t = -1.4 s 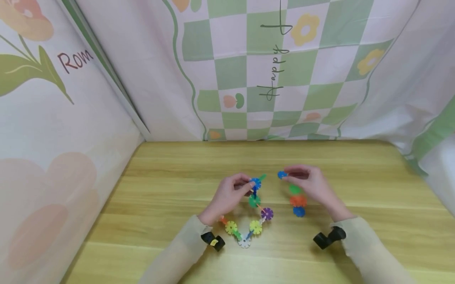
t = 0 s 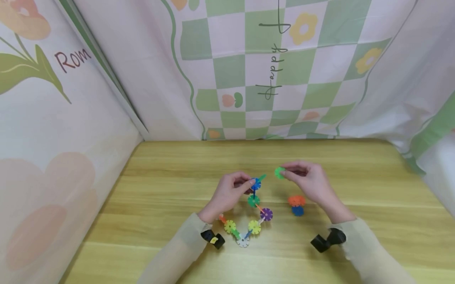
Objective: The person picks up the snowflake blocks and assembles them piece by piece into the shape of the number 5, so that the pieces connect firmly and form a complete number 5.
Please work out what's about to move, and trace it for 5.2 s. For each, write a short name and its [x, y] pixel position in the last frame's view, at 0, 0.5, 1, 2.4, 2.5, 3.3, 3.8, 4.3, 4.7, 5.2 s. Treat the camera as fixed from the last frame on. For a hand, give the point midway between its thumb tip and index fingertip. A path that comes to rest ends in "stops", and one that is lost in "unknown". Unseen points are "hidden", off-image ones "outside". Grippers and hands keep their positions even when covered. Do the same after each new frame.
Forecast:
dark green snowflake block: [262, 177] [263, 178] [262, 179] [256, 178] [255, 178] stops
light green snowflake block: [279, 173] [271, 171] [267, 173] [259, 170] [259, 171] [256, 171] stops
blue snowflake block: hidden hidden hidden hidden hidden [281, 173] [279, 171] [274, 169] [270, 168] [265, 167]
left hand: [264, 182] [265, 183] [265, 181] [265, 170] [264, 170] [261, 171] stops
right hand: [290, 170] [281, 168] [278, 170] [272, 166] [274, 164] [289, 174] [288, 171] [285, 170] [280, 168] [277, 168]

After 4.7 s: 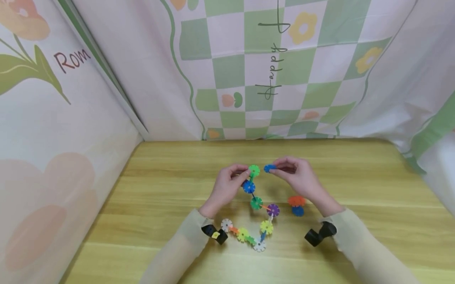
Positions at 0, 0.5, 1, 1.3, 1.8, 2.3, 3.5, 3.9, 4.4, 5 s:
blue snowflake block: [269, 168] [265, 167] [263, 169] [263, 168] [262, 170] [256, 167] [254, 164] [254, 164] [255, 165] [258, 167]
orange snowflake block: [293, 201] [293, 201] [293, 201] [293, 201] [293, 201] [293, 201] [288, 188] [277, 164] [268, 159] [265, 162]
right hand: [280, 168] [277, 168] [275, 169] [274, 169] [271, 171] [281, 172] [298, 188] [287, 162] [279, 155] [274, 157]

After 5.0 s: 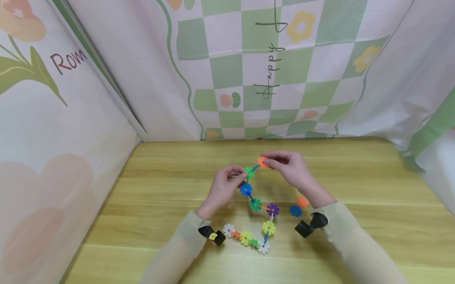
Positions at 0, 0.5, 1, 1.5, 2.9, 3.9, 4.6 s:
multicolored snowflake block chain: [255, 204] [254, 204] [255, 205] [264, 200] [263, 205] [263, 207] [264, 209]
dark green snowflake block: hidden hidden hidden [249, 182] [246, 189] stops
light green snowflake block: [249, 173] [247, 172] [248, 173] [249, 174] [245, 182] stops
blue snowflake block: [256, 167] [254, 168] [255, 168] [252, 167] [248, 174] stops
orange snowflake block: [263, 163] [261, 163] [260, 163] [257, 159] [251, 166] stops
orange snowflake block: [301, 202] [301, 202] [301, 202] [301, 202] [301, 203] [276, 169] [262, 167]
right hand: [273, 157] [271, 158] [270, 158] [269, 158] [310, 204] [285, 171] [274, 167]

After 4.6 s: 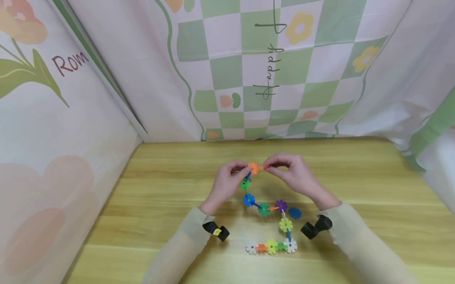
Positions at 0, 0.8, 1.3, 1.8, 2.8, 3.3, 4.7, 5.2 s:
blue snowflake block: [295, 213] [295, 213] [295, 213] [296, 214] [277, 165] [272, 164] [269, 164] [270, 161]
right hand: [274, 168] [273, 169] [293, 194] [302, 213] [287, 164] [283, 161] [280, 163] [281, 159]

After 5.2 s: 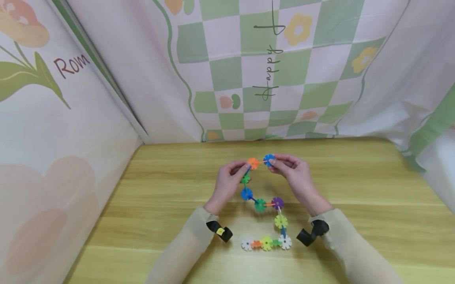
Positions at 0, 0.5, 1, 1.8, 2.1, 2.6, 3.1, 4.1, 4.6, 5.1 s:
multicolored snowflake block chain: [260, 204] [256, 201] [254, 199] [254, 202] [254, 201] [258, 195] [261, 186] [257, 182] [256, 179] [254, 174]
light green snowflake block: [245, 179] [242, 175] [241, 173] [240, 177] [240, 178] [239, 178] [241, 181] [244, 188] [244, 185] [253, 185]
blue snowflake block: [248, 171] [246, 167] [244, 166] hidden hidden hidden hidden [247, 193] [249, 192] [253, 190]
orange snowflake block: [254, 163] [252, 161] [249, 160] [247, 164] [246, 165] [245, 172] [248, 180] [254, 198] stops
orange snowflake block: [262, 162] [260, 160] [257, 159] [254, 164] [253, 164] [251, 171] [270, 190] [260, 201] [260, 204] [256, 205]
blue snowflake block: [269, 161] [268, 159] [265, 158] [261, 164] [259, 164] [257, 172] [260, 182] [267, 204] [267, 207] [258, 211]
left hand: [259, 164] [257, 162] [255, 161] [253, 166] [251, 164] [252, 167] [255, 176] [254, 187] [248, 180] [241, 157]
right hand: [280, 159] [283, 161] [283, 203] [275, 237] [276, 234] [284, 208] [284, 178] [283, 156] [280, 156] [274, 152]

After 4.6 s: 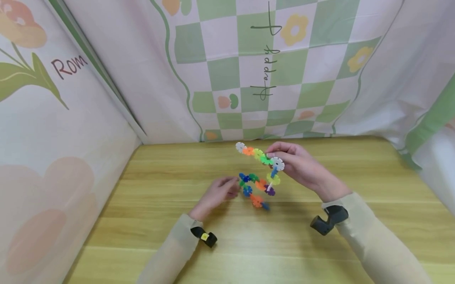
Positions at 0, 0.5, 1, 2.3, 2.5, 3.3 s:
multicolored snowflake block chain: [254, 178] [252, 173] [253, 170] [251, 169] [249, 169] [250, 181]
dark green snowflake block: hidden hidden [261, 183] [261, 184] [260, 185] [262, 198]
light green snowflake block: [242, 185] [251, 184] [260, 184] [261, 190] [260, 193] [264, 206]
blue snowflake block: [247, 191] [251, 189] [256, 191] [255, 198] [254, 200] [258, 213]
orange snowflake block: [252, 198] [252, 198] [249, 196] [249, 201] [249, 203] [252, 219]
orange snowflake block: [258, 203] [254, 204] [244, 199] [243, 202] [242, 203] [244, 217]
blue snowflake block: [265, 206] [256, 210] [237, 201] [234, 202] [234, 203] [236, 216]
left hand: [247, 179] [239, 156] [244, 153] [239, 142] [238, 140] [242, 155]
right hand: [278, 155] [272, 151] [260, 154] [273, 178] [272, 178] [274, 189]

